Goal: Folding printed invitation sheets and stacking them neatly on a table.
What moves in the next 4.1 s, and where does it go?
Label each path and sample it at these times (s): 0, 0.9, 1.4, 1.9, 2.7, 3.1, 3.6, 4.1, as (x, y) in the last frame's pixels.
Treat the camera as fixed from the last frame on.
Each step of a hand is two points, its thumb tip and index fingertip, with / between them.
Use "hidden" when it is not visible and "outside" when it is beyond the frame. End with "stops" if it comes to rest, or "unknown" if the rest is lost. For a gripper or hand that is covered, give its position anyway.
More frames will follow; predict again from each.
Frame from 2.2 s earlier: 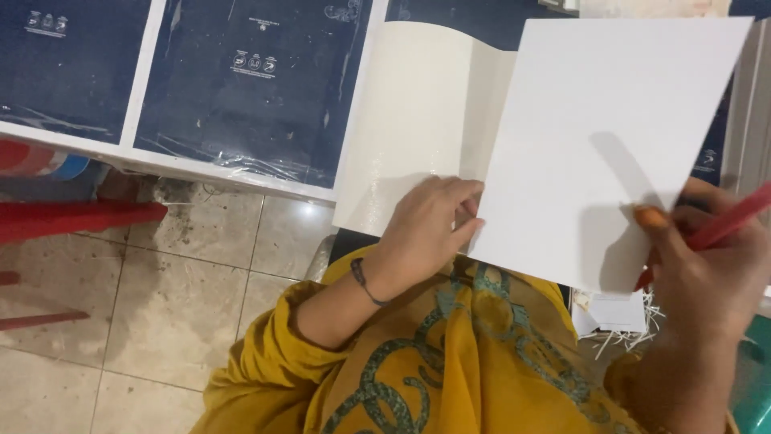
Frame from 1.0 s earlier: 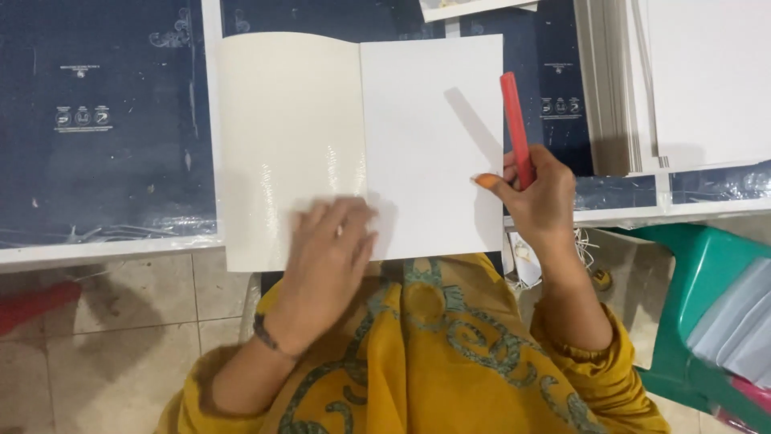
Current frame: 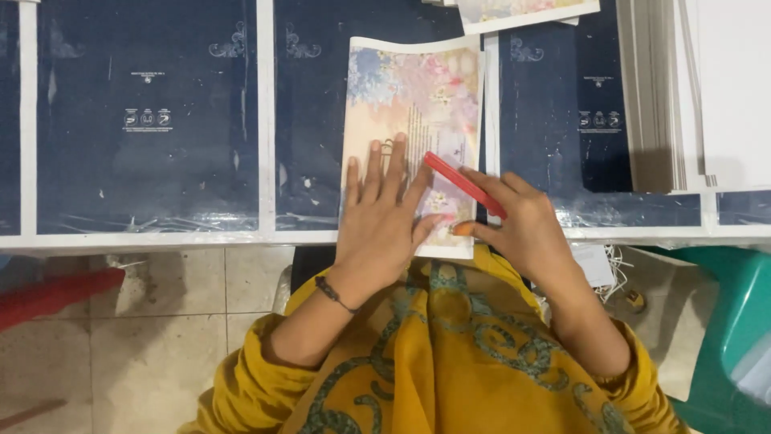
red folding stick: (467, 188) (439, 216) (347, 208) (563, 106) (584, 156) (593, 158) (498, 184) (506, 184)
floral invitation sheet: (412, 145) (419, 144) (409, 156) (396, 127) outside stops
floral invitation sheet: hidden outside outside outside outside outside (153, 84) (161, 7)
floral invitation sheet: hidden outside outside outside outside outside outside (67, 27)
left hand: (444, 216)/(428, 166) (452, 290)/(470, 265) (330, 228)/(317, 197) (343, 170)/(328, 125) outside outside (227, 124)/(188, 92) (160, 123)/(130, 23)
right hand: (459, 232)/(466, 175) (430, 210)/(410, 196) (358, 179)/(389, 215) (576, 133)/(556, 117) (579, 147)/(558, 149) (579, 156)/(566, 148) (483, 185)/(472, 175) (486, 189)/(470, 180)

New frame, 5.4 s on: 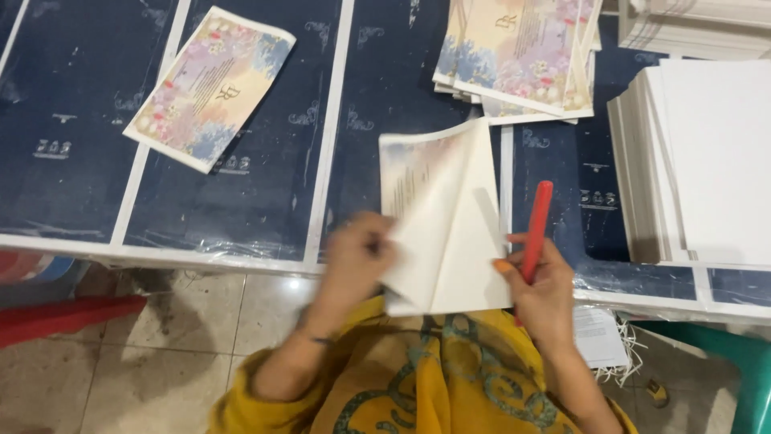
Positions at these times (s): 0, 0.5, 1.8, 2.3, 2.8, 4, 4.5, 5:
red folding stick: (532, 251) (613, 209) hidden (594, 248) (574, 234) (516, 220) (503, 249) (429, 249)
floral invitation sheet: (443, 223) (427, 215) (427, 215) (379, 197) (382, 195) (394, 193) (468, 206) (461, 205)
white insert board: (717, 157) (717, 157) hidden (465, 203) (470, 202) (484, 201) hidden hidden
left hand: (392, 251)/(392, 237) (312, 242)/(306, 231) (509, 244)/(512, 207) (423, 277)/(422, 251) (424, 274)/(424, 248) (387, 255)/(394, 229) (480, 270)/(471, 222) (478, 348)/(500, 321)
right hand: (494, 267)/(510, 240) (601, 237)/(610, 240) unknown

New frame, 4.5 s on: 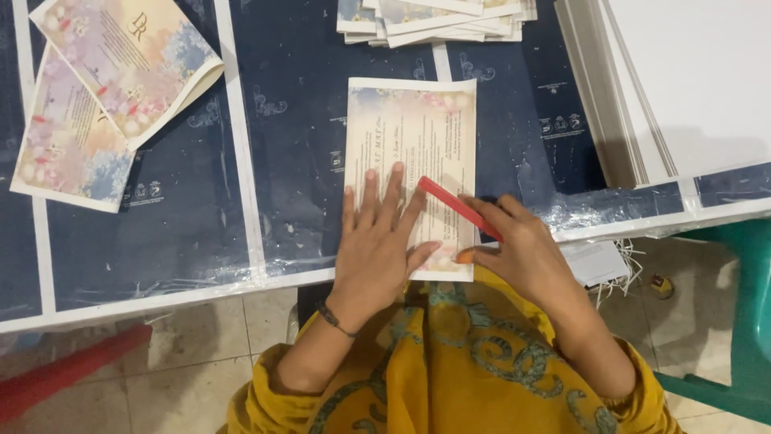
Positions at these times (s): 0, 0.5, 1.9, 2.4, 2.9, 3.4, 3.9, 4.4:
red folding stick: (464, 211) (378, 238) (650, 302) (561, 209) (495, 140) (444, 88) (503, 159) (365, 263)
floral invitation sheet: (410, 178) (402, 180) outside outside stops
floral invitation sheet: (127, 58) (127, 58) (127, 58) (127, 58) (116, 44) (121, 48) (113, 46) (252, 104)
left hand: (440, 244)/(422, 192) (460, 321)/(476, 289) (326, 67)/(320, 29) (302, 105)/(300, 89) (209, 135)/(194, 121) (162, 153)/(146, 142) (133, 147)/(127, 142) (84, 106)/(51, 95)
right hand: (459, 260)/(463, 205) (401, 238)/(368, 213) outside unknown

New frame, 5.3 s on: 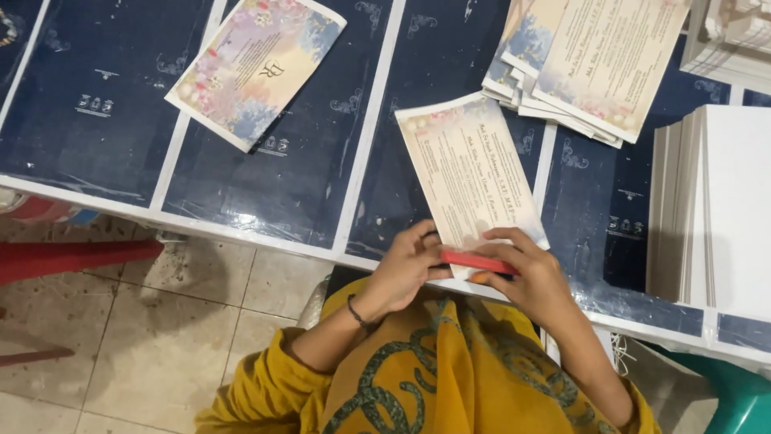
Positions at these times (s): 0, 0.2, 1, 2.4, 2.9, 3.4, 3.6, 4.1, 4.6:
red folding stick: (479, 262) (465, 265) (440, 255) outside outside (691, 333) (655, 271) (611, 261) (603, 250)
floral invitation sheet: (472, 183) (466, 180) (464, 179) (464, 208) (470, 205) (455, 197) (427, 181) (420, 181) (441, 192)
white insert board: (741, 211) (741, 211) (741, 211) (746, 210) (700, 203) (642, 194) (561, 206) (532, 211) (523, 212)
left hand: (455, 249)/(456, 226) (448, 249)/(445, 226) (429, 248)/(431, 232) (337, 215)/(333, 208) (384, 215)/(382, 209) (488, 272)/(485, 239) (463, 256)/(469, 235) (450, 265)/(454, 238) (445, 267)/(453, 232)
right hand: (476, 277)/(474, 253) (448, 283)/(455, 255) (445, 265)/(438, 245) outside unknown

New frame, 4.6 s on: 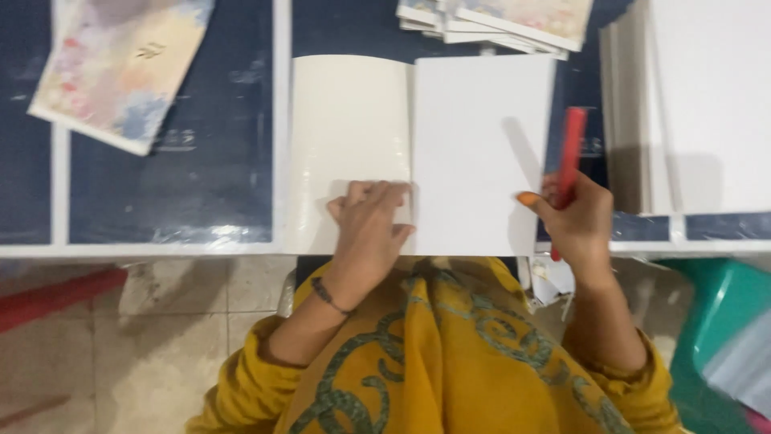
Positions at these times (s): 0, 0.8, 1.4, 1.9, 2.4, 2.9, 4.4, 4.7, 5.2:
red folding stick: (566, 178) (544, 180) (489, 206) (540, 150) (415, 62) (478, 107) (531, 197) (512, 211) (497, 221)
floral invitation sheet: (385, 154) (393, 175) (437, 157) (439, 158) (432, 165) (437, 159) outside stops
white insert board: (479, 157) (472, 174) hidden hidden hidden hidden hidden hidden hidden
floral invitation sheet: hidden outside outside outside outside outside (298, 49) (437, 169) (434, 153)
left hand: (408, 234)/(408, 196) (343, 288)/(330, 300) (458, 220)/(444, 165) (469, 256)/(471, 224) (459, 290)/(469, 275) (413, 209)/(379, 174) (200, 129)/(182, 78) (352, 171)/(353, 126) (481, 248)/(461, 241)
right hand: (519, 198)/(546, 184) (513, 211)/(539, 209) (473, 243)/(485, 193) (548, 182)/(537, 148) (422, 69)/(448, 83) (497, 129)/(487, 101) (503, 201)/(494, 184) (484, 209)/(488, 212) (487, 211)/(483, 211)

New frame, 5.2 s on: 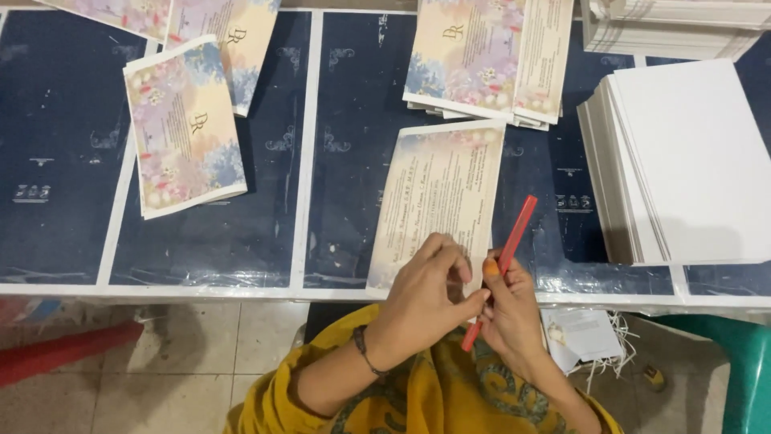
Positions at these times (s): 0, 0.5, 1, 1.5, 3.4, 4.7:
red folding stick: (500, 271) (504, 274) (522, 276) (540, 274) (621, 255) (550, 227)
floral invitation sheet: (438, 207) (442, 213) (441, 215) (434, 250) (370, 210) (405, 221)
white insert board: (693, 159) (693, 159) (693, 159) (693, 159) (516, 191) (479, 221)
left hand: (483, 292)/(464, 286) (479, 292)/(469, 297) (463, 286)/(460, 288) (332, 273)/(332, 277) (440, 283)/(436, 256) (416, 288)/(424, 265)
right hand: (490, 262)/(487, 263) (488, 270)/(484, 270) (484, 282)/(505, 245) (516, 289)/(518, 268) (566, 243)/(584, 243) (520, 255)/(546, 251)

